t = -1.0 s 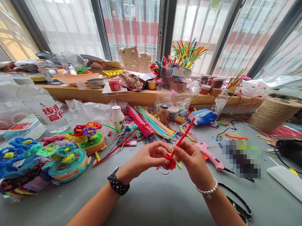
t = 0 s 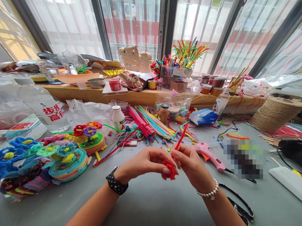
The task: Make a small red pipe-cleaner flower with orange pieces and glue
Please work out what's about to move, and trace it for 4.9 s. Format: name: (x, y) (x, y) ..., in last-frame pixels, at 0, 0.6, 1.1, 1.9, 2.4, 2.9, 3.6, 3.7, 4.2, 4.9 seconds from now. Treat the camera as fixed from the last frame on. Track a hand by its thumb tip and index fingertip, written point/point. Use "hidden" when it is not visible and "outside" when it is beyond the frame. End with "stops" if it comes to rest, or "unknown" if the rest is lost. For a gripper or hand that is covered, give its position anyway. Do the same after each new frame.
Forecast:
red pipe-cleaner flower with stem: (170, 169) (164, 164) (162, 144) (167, 147) (167, 146) (169, 148) (168, 145) (168, 145) (167, 145) (168, 147)
left hand: (172, 173)/(177, 170) (165, 179)/(168, 168) (165, 147)/(162, 133) (168, 152)/(170, 154) (169, 153)/(171, 154) (170, 156)/(170, 159) (169, 154)/(169, 157) (169, 154)/(170, 157) (168, 151)/(168, 155) (166, 152)/(170, 152)
right hand: (171, 152)/(174, 158) (172, 153)/(177, 161) (173, 155)/(174, 158) (172, 152)/(168, 146) (174, 153)/(168, 149) (176, 153)/(171, 151) (175, 152)/(170, 149) (176, 153)/(170, 150) (175, 152)/(169, 148) (176, 155)/(168, 151)

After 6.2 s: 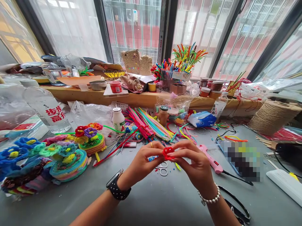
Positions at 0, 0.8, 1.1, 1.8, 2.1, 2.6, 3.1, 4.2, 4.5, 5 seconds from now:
red pipe-cleaner flower with stem: (168, 153) (167, 149) (165, 148) (166, 151) (167, 149) (167, 151) (168, 151) (167, 159) (165, 165) (166, 167)
left hand: (167, 159)/(172, 161) (171, 156)/(170, 144) (163, 151)/(165, 148) (167, 153)/(168, 150) (165, 152)/(170, 147) (163, 154)/(170, 150) (163, 154)/(167, 153) (170, 165)/(174, 158) (169, 169)/(174, 168) (170, 170)/(173, 171)
right hand: (172, 159)/(169, 158) (174, 150)/(171, 147) (169, 154)/(167, 150) (173, 155)/(169, 151) (174, 152)/(169, 149) (174, 155)/(169, 152) (174, 154)/(169, 152) (175, 150)/(173, 156) (171, 156)/(172, 162) (171, 156)/(173, 163)

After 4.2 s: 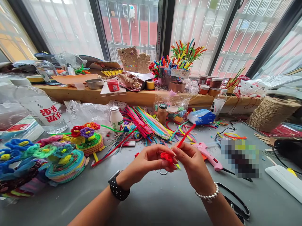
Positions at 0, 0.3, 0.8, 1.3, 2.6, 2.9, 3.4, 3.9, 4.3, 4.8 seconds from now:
red pipe-cleaner flower with stem: (167, 158) (165, 164) (165, 166) (162, 158) (151, 134) (160, 143) (166, 149) stops
left hand: (169, 164)/(173, 156) (169, 168)/(174, 167) (169, 169)/(173, 170) (166, 160)/(168, 160) (155, 139)/(157, 138) (161, 148)/(163, 149) (167, 154)/(165, 157) (169, 154)/(169, 157) (168, 155)/(169, 156) (166, 156)/(168, 160)
right hand: (174, 149)/(173, 155) (170, 154)/(171, 161) (170, 155)/(172, 162) (185, 140)/(183, 141) (180, 151)/(177, 143) (180, 151)/(177, 142) (166, 161)/(167, 150) (170, 154)/(169, 152) (171, 153)/(170, 149) (171, 154)/(170, 153)

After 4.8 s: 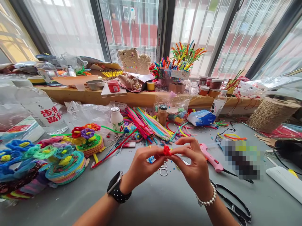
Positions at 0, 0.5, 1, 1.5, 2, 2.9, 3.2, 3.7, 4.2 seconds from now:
red pipe-cleaner flower with stem: (167, 151) (165, 148) (166, 149) (165, 149) (166, 148) (166, 148) (166, 151) (164, 155) (164, 156)
left hand: (166, 157)/(168, 161) (168, 154)/(165, 159) (168, 155)/(164, 164) (167, 155)/(162, 166) (169, 155)/(167, 159) (166, 155)/(167, 159) (170, 159)/(171, 159) (166, 161)/(163, 163) (168, 164)/(162, 165)
right hand: (171, 155)/(170, 154) (176, 152)/(169, 147) (176, 154)/(170, 149) (176, 156)/(170, 150) (176, 152)/(172, 149) (177, 152)/(172, 151) (177, 154)/(173, 153) (173, 158)/(168, 149) (173, 161)/(169, 158)

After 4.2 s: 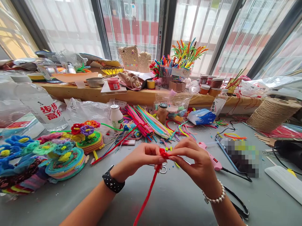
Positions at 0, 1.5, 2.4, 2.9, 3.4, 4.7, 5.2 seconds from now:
red pipe-cleaner flower with stem: (163, 154) (169, 149) (167, 151) (167, 151) (167, 148) (169, 147) (168, 152)
left hand: (167, 161)/(161, 162) (172, 155)/(168, 161) (168, 158)/(169, 160) (168, 159)/(166, 158) (169, 154)/(163, 157) (170, 152)/(170, 145) (170, 152)/(171, 150)
right hand: (172, 158)/(168, 156) (178, 150)/(172, 148) (176, 153)/(170, 151) (177, 154)/(171, 153) (174, 154)/(170, 149) (176, 147)/(175, 149) (181, 142)/(174, 148)

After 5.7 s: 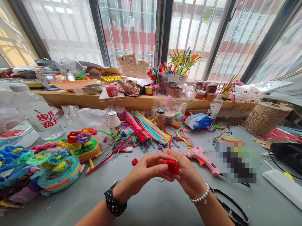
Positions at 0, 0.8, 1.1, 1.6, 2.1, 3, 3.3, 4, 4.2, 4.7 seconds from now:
red pipe-cleaner flower with stem: (171, 166) (163, 171) (151, 164) (139, 134) (139, 133) (129, 142) (143, 152) (145, 145) (146, 150) (142, 150)
small silver scissors: (160, 178) (160, 178) (160, 178) (160, 178) (160, 178) (160, 178) (154, 176) (156, 178) stops
short yellow pipe-cleaner piece: (173, 168) (173, 168) (173, 168) (173, 168) (173, 168) (173, 168) (173, 168) (166, 162) (161, 161) (153, 158)
left hand: (169, 165)/(177, 164) (162, 154)/(174, 177) (157, 154)/(153, 164) (146, 141)/(147, 138) (149, 142)/(151, 138) (137, 147)/(128, 149) (133, 163)/(135, 164) (147, 154)/(145, 156) (154, 157)/(153, 155) (146, 152)/(141, 156)
right hand: (169, 151)/(171, 162) (177, 146)/(176, 155) (178, 145)/(175, 148) (168, 152)/(165, 151) (158, 157)/(156, 161) (163, 176)/(161, 171) (164, 177)/(162, 175) (177, 165)/(174, 167) (170, 165)/(168, 165) (167, 156)/(163, 157)

